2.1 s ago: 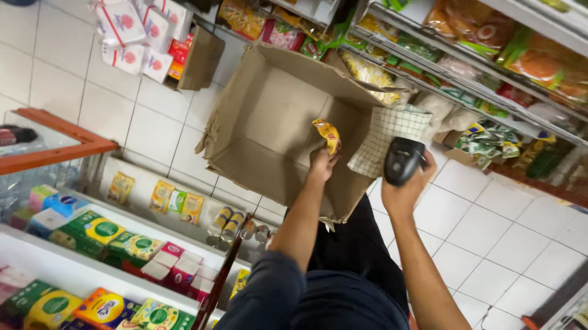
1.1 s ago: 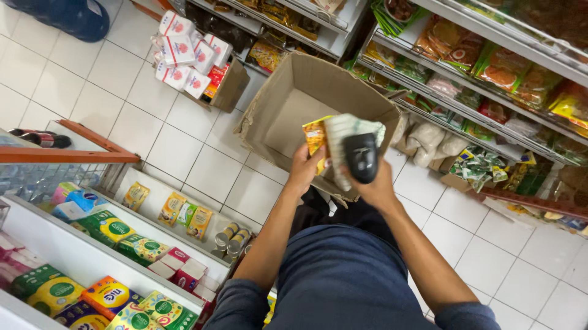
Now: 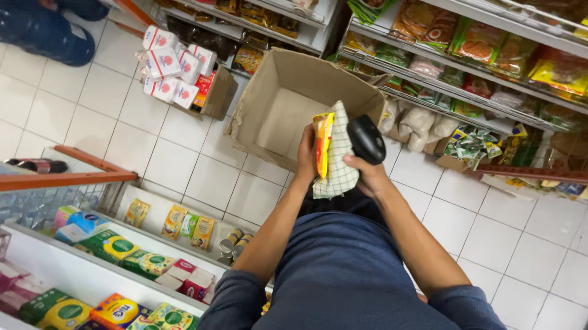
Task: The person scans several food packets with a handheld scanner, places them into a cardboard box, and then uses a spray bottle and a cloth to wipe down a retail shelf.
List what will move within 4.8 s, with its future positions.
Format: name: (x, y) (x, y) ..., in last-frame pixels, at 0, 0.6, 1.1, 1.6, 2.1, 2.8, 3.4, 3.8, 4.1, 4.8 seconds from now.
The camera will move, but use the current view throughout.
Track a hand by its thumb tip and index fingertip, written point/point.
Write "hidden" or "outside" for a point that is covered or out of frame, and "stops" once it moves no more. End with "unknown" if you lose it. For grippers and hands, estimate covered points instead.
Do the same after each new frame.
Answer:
yellow Sasa seasoning packet: (322, 144) (341, 143) (355, 119) (354, 127) (359, 130) (361, 95) (361, 120) (372, 121) (371, 128) (339, 97)
black handheld barcode scanner: (366, 139) (399, 144) (427, 121) (407, 122) (396, 134) (402, 119) (385, 132) (406, 126) (412, 114) (369, 149)
green and white checkered cloth: (338, 156) (363, 149) (394, 116) (389, 118) (390, 107) (409, 90) (395, 103) stops
left hand: (325, 132)/(324, 119) (330, 128)/(351, 130) (337, 102)/(348, 102) (346, 117)/(350, 115) (346, 121)/(358, 121) (343, 87)/(356, 86) (359, 120)/(356, 109) (363, 131)/(363, 122) (355, 130)/(353, 114) (326, 104)/(318, 96)
right hand: (345, 159)/(344, 137) (379, 153)/(381, 142) (404, 130)/(413, 125) (398, 133)/(405, 128) (383, 149)/(385, 137) (401, 133)/(408, 118) (381, 146)/(388, 129) (394, 131)/(392, 129) (382, 128)/(389, 118) (358, 165)/(367, 144)

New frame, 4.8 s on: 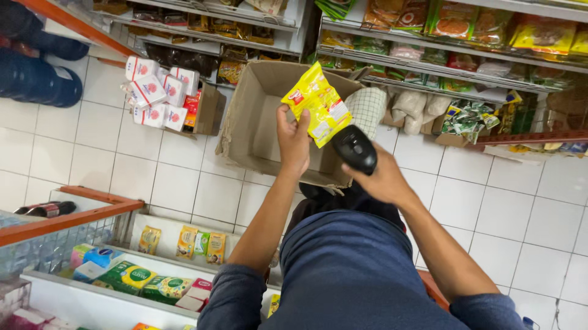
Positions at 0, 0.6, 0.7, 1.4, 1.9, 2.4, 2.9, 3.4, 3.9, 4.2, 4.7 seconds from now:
yellow Sasa seasoning packet: (317, 104) (349, 101) (376, 87) (436, 21) outside outside outside hidden hidden hidden hidden
black handheld barcode scanner: (355, 149) (384, 127) (397, 112) outside outside outside outside outside outside (425, 49) (388, 102)
large empty cardboard box: (289, 124) (289, 124) (289, 124) (289, 124) (289, 124) (289, 124) (289, 124) (289, 124) (289, 124) (289, 124) (301, 109)
left hand: (305, 112)/(297, 104) (339, 108)/(335, 98) (354, 109)/(365, 91) (402, 28)/(399, 5) outside outside outside unknown
right hand: (346, 168)/(352, 145) (357, 142)/(370, 124) (365, 130)/(381, 105) (465, 15)/outside outside outside outside outside outside (398, 57)/(407, 46) (372, 115)/(377, 115)

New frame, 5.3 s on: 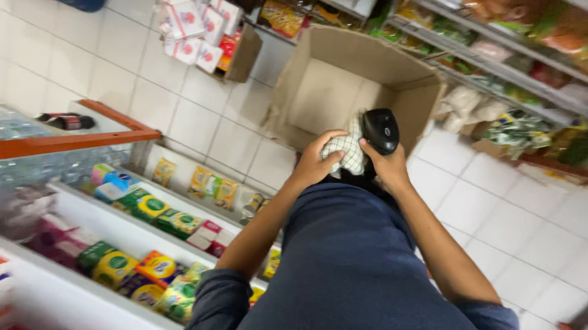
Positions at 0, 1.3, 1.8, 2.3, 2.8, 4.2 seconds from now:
black handheld barcode scanner: (380, 131) (411, 198) (475, 262) (486, 239) (476, 217) (362, 109)
green and white checkered cloth: (345, 151) (351, 184) (417, 217) (435, 203) (429, 190) (336, 128)
large empty cardboard box: (351, 96) (426, 140) (493, 204) (499, 195) (481, 182) (488, 180)
left hand: (343, 154)/(347, 136) (361, 161)/(348, 163) (451, 215)/(437, 208) (464, 197)/(453, 194) (453, 183)/(444, 179) (323, 124)/(323, 126)
right hand: (360, 142)/(363, 136) (397, 205)/(401, 202) (469, 247)/(465, 255) (480, 228)/(483, 237) (467, 211)/(473, 216) (357, 118)/(364, 110)

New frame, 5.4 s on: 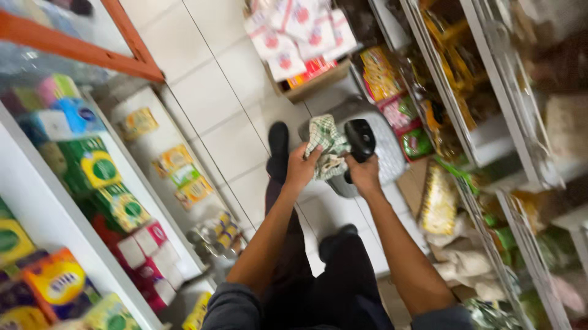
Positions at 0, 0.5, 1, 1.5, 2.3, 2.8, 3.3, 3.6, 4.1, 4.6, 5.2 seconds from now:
black handheld barcode scanner: (359, 139) outside (331, 53) (286, 75) (271, 80) (283, 70) (288, 78) (277, 77) stops
green and white checkered cloth: (326, 147) (302, 24) stops
left hand: (320, 146)/(319, 140) outside (273, 6)/outside (268, 79)/(267, 80) (274, 76)/(266, 83) (289, 67)/(273, 78) (297, 85)/(288, 76) (280, 83)/(268, 79) (262, 64)/(258, 57) (241, 23)/(241, 27) (257, 35)/(261, 35)
right hand: (343, 153)/(344, 152) (312, 13)/(324, 6) (316, 63)/(325, 66) (292, 91)/(298, 80) (297, 95)/(306, 86) (300, 91)/(307, 85) (304, 87)/(308, 83) (286, 92)/(289, 79) (325, 69)/(332, 71) (330, 70)/(334, 70) (333, 65)/(341, 64)

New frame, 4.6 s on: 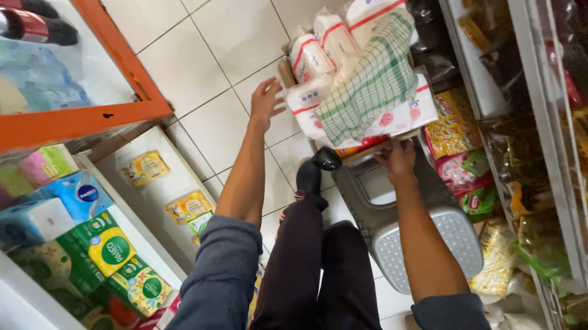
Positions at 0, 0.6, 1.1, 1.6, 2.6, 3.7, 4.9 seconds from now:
black handheld barcode scanner: (326, 159) (326, 159) (328, 224) outside outside outside outside
green and white checkered cloth: (367, 84) (367, 84) (377, 126) outside outside outside outside
small cardboard box filled with white packs: (356, 92) (355, 94) (344, 124) (396, 283) outside outside outside
left hand: (278, 83)/(275, 81) (297, 91)/(301, 88) (268, 140)/(267, 148) outside outside outside outside
right hand: (391, 138)/(395, 135) (396, 133)/(406, 130) (410, 177)/(416, 172) outside outside outside outside

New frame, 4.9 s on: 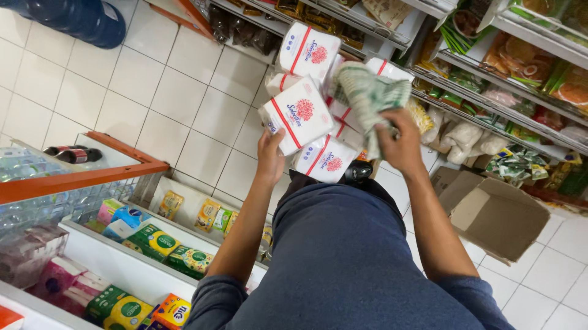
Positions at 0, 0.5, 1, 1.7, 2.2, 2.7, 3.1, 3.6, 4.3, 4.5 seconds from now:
green and white checkered cloth: (372, 99) (372, 112) (374, 118) (371, 129) (371, 129) (371, 129) (371, 129) (371, 129) hidden hidden
white Selection cotton pack with red stripe: (298, 115) (335, 92) (348, 88) (346, 92) (346, 92) (346, 92) (346, 92) (346, 92) hidden hidden
blue spray bottle: outside outside outside outside outside outside (279, 102) (138, 200) (43, 291) (39, 319)
tan wiping cloth: outside outside outside outside outside (331, 13) (188, 82) (76, 166) outside outside
left hand: (283, 130)/(282, 116) (315, 114)/(301, 98) (330, 111)/(303, 90) outside outside (318, 12)/(322, 1) (243, 119)/(213, 97) (109, 202)/(103, 191) outside outside
right hand: (377, 126)/(381, 115) (331, 160)/(338, 134) (363, 144)/(370, 133) (369, 6)/outside outside (388, 9)/outside (276, 91)/(271, 77) (80, 171)/(62, 161) outside outside

